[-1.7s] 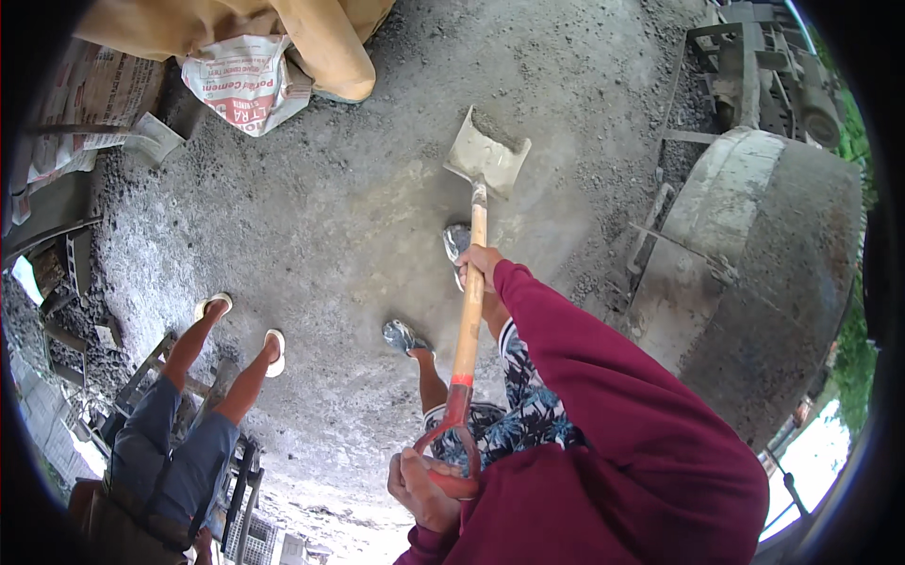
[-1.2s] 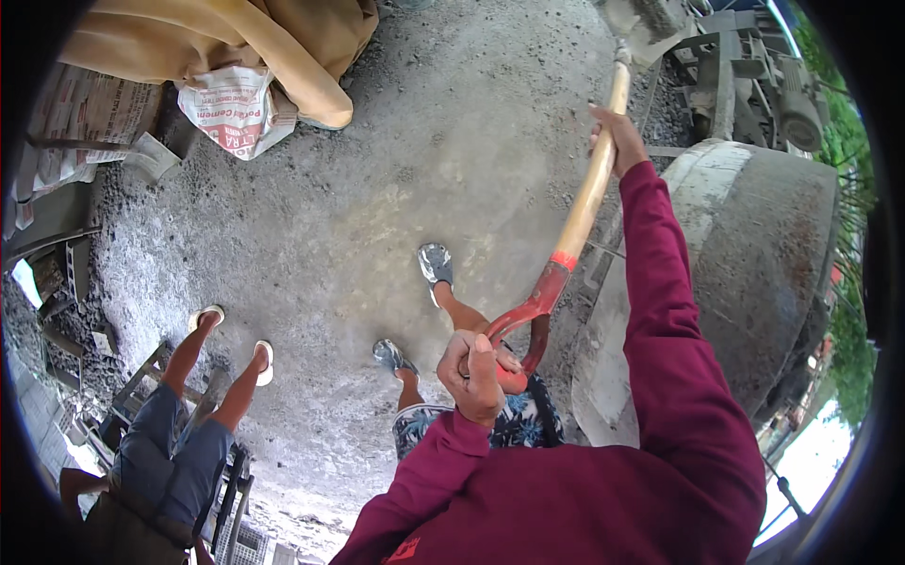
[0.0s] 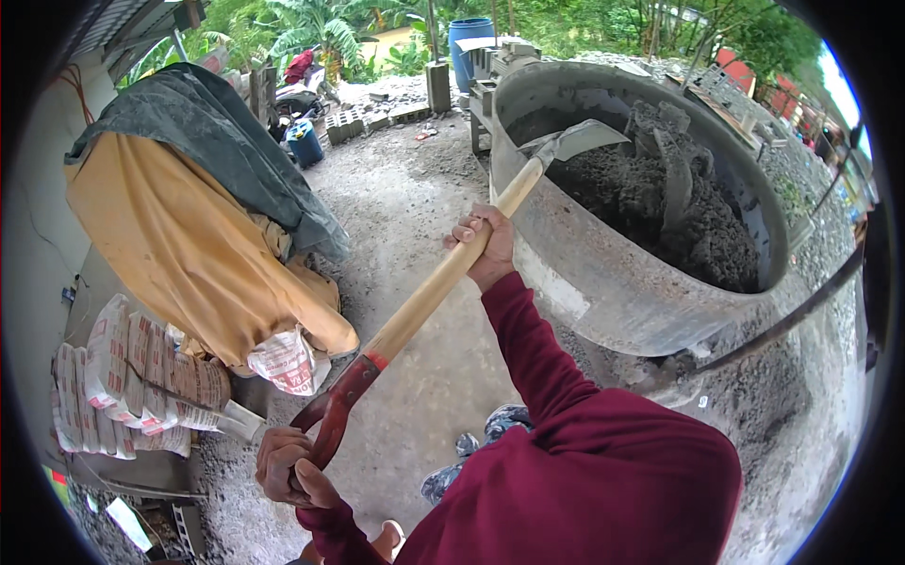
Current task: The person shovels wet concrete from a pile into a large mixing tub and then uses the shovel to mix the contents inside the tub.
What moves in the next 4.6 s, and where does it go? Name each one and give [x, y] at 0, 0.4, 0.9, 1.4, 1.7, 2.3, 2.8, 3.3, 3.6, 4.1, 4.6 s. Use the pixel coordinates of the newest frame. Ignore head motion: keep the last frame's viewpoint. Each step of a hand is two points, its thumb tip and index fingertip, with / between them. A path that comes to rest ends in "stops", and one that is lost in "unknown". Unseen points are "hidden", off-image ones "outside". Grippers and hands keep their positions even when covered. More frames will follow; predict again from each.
wooden shovel with red D-grip: [452, 268] [553, 222] [556, 293] [549, 420] [607, 453] outside [694, 552] outside outside [748, 527] [759, 507]
left hand: [307, 464]/[306, 461] [429, 440]/[440, 432] [516, 288]/[538, 292] [520, 374]/[518, 382] [591, 421]/[583, 427] [680, 546]/[668, 547] [715, 536]/[710, 536] outside outside [733, 537]/[730, 536] [748, 517]/[743, 518]
right hand: [475, 204]/[483, 216] [550, 205]/[551, 210] [562, 317]/[566, 301] [526, 392]/[532, 389] [614, 426]/[628, 418] unknown

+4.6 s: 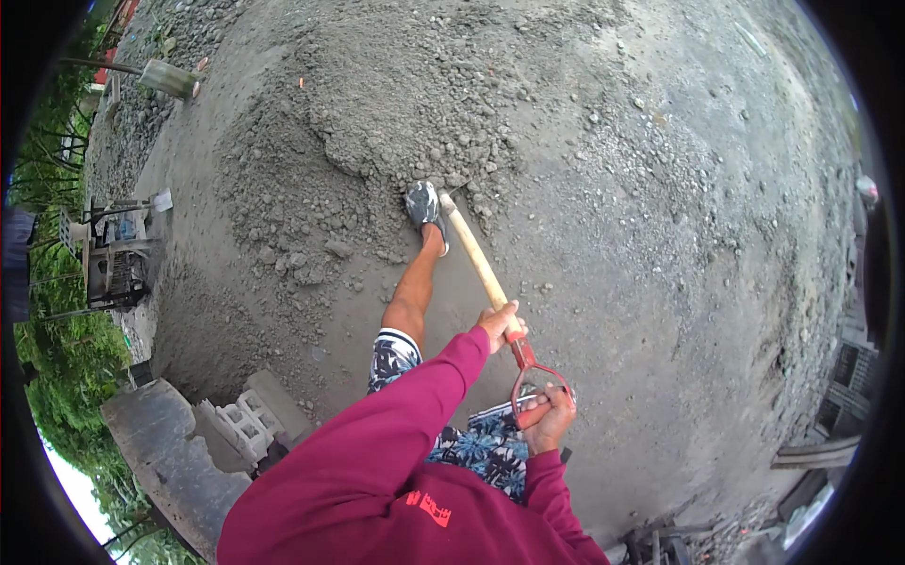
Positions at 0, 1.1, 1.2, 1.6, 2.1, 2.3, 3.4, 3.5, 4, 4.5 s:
wooden shovel with red D-grip: [491, 282] [502, 362] [514, 386] [459, 446] [142, 454] [144, 512] [502, 427] [465, 397] [425, 262] [440, 263]
left hand: [513, 301]/[512, 310] [495, 307]/[494, 313] [505, 332]/[503, 339] [452, 415]/[455, 421] [120, 433]/[126, 435] [128, 489]/[133, 488] [521, 416]/[518, 419] [497, 406]/[495, 411] [459, 274]/[462, 284] [424, 229]/[429, 242]
right hand: [548, 391]/[549, 394] [584, 517]/[579, 521] [579, 546]/[576, 552] outside [258, 501]/[273, 495] [194, 532]/[187, 529] [567, 548]/[563, 555] [538, 521]/[533, 532] [512, 356]/[514, 364] [567, 371]/[566, 374]

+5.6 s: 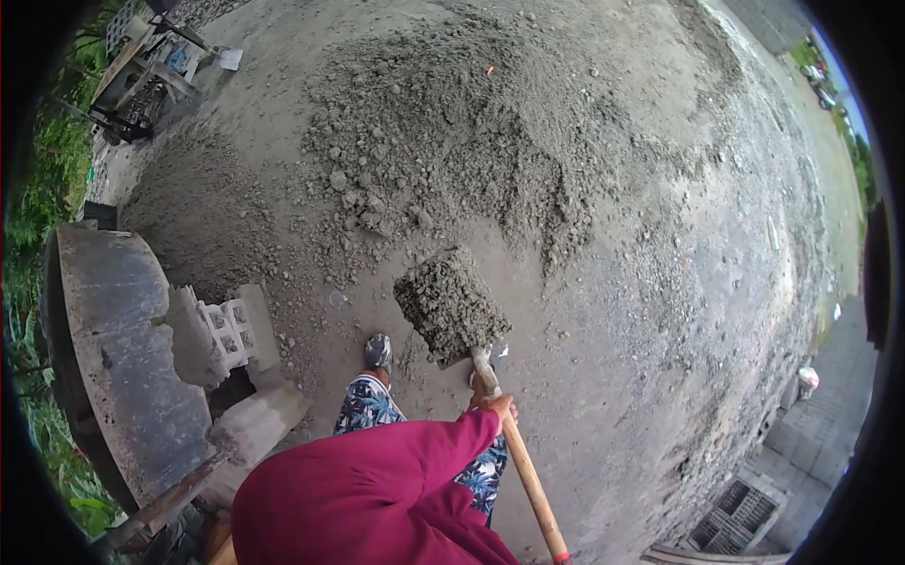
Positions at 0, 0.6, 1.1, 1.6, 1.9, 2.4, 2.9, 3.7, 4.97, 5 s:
wooden shovel with red D-grip: [509, 428] [100, 332] [167, 367] [513, 444] [503, 411] [475, 294] [452, 254] [466, 311] [75, 341] [77, 360]
left hand: [509, 397]/[506, 399] [73, 285]/[78, 291] [129, 329]/[137, 334] [516, 427]/[514, 430] [508, 399]/[504, 403] [487, 314]/[483, 317] [457, 261]/[450, 277] [459, 269]/[457, 273] [47, 292]/[54, 296] [50, 308]/[57, 311]
right hand: outside [331, 426]/[352, 411] [410, 433]/[424, 428] [576, 552]/[567, 546] [559, 514]/[551, 518] [530, 371]/[520, 385] [516, 361]/[514, 363] [548, 446]/[542, 446] [211, 398]/[223, 395] [199, 421]/[206, 417]

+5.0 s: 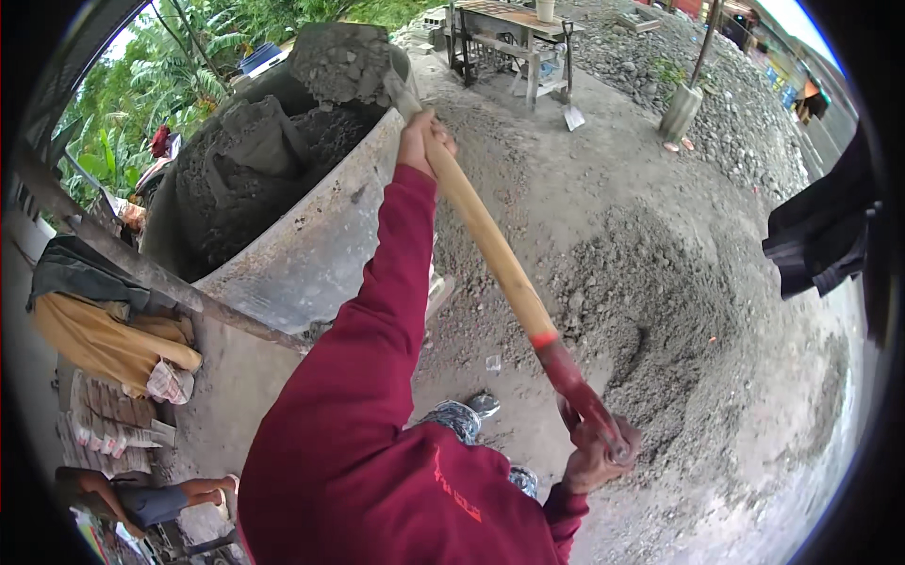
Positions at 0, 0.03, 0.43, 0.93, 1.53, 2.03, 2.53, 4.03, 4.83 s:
wooden shovel with red D-grip: [474, 215] [449, 220] [503, 314] [510, 509] [557, 374] [554, 364] [482, 262] [437, 368] [427, 458]
left hand: [437, 115]/[436, 128] [418, 123]/[419, 135] [494, 237]/[486, 242] [518, 503]/[514, 502] [563, 370]/[563, 369] [564, 357]/[560, 355] [467, 146]/[464, 155] [454, 355]/[453, 355] [428, 462]/[425, 462]
right hand: [596, 420]/[608, 427] [573, 423]/[588, 428] [587, 485]/[585, 487] outside [515, 451]/[511, 451] [506, 494]/[498, 496] [495, 431]/[510, 434] [393, 437]/[381, 435] [370, 560]/[360, 556]

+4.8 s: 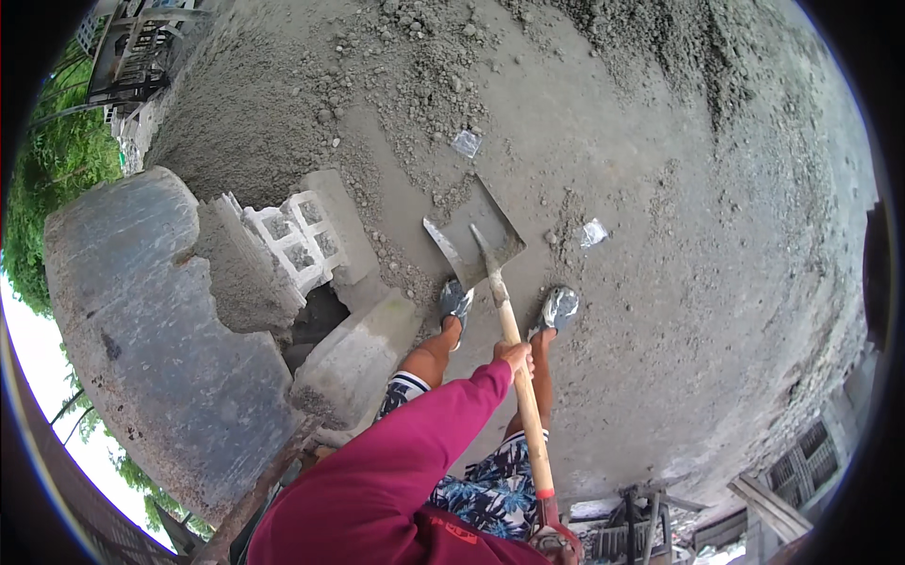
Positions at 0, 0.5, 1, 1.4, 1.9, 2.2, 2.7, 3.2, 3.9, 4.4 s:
wooden shovel with red D-grip: [519, 363] [427, 199] [370, 184] [382, 158] [530, 367] [487, 254] [422, 83] [187, 66] [84, 205] [473, 159]
left hand: [530, 349]/[527, 352] [434, 175]/[431, 181] [394, 172]/[390, 174] [399, 131]/[397, 135] [539, 355]/[535, 356] [499, 237]/[497, 239] [437, 76]/[434, 82] [205, 37]/[202, 49] [86, 166]/[89, 174] [488, 145]/[486, 153]
right hand: [580, 551]/[570, 551] [492, 421]/[475, 432] [410, 364]/[405, 375] [450, 344]/[436, 359] outside/[554, 558] [540, 486]/[517, 500] [481, 244]/[462, 258] [455, 307]/[449, 314] [428, 332]/[450, 321] [663, 404]/[633, 388]

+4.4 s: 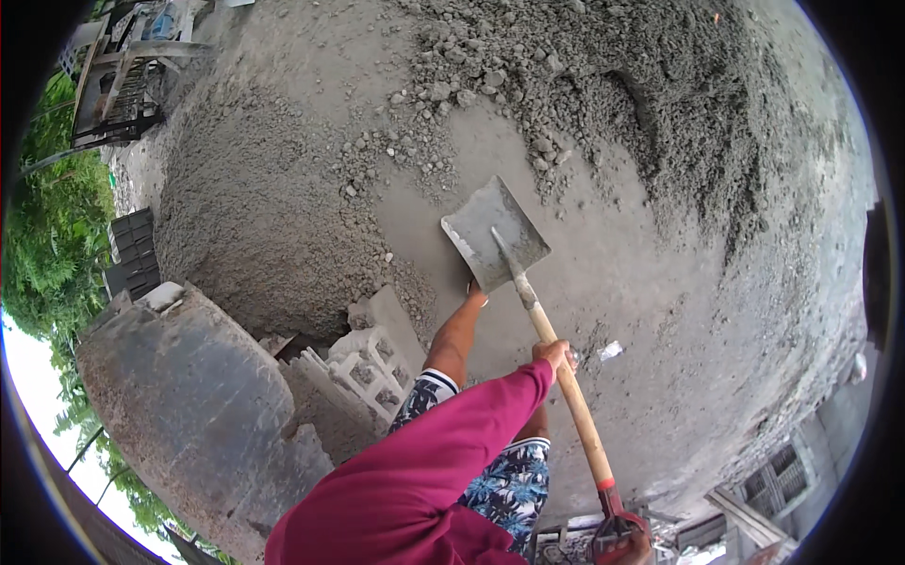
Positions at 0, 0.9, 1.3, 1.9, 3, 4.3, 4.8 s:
wooden shovel with red D-grip: [563, 370] [160, 391] [241, 360] [422, 176] [156, 471] [622, 310] [619, 176]
left hand: [569, 342]/[565, 346] [96, 314]/[101, 324] [204, 294]/[210, 305] [436, 164]/[435, 168] [92, 410]/[102, 414] [618, 334]/[610, 335] [624, 189]/[603, 206]
right hand: [637, 530]/[628, 518] [436, 455]/[450, 440] [572, 442]/[572, 436] [568, 356]/[555, 352] [412, 506]/[423, 489] [636, 466]/[631, 470] [659, 328]/[656, 330]

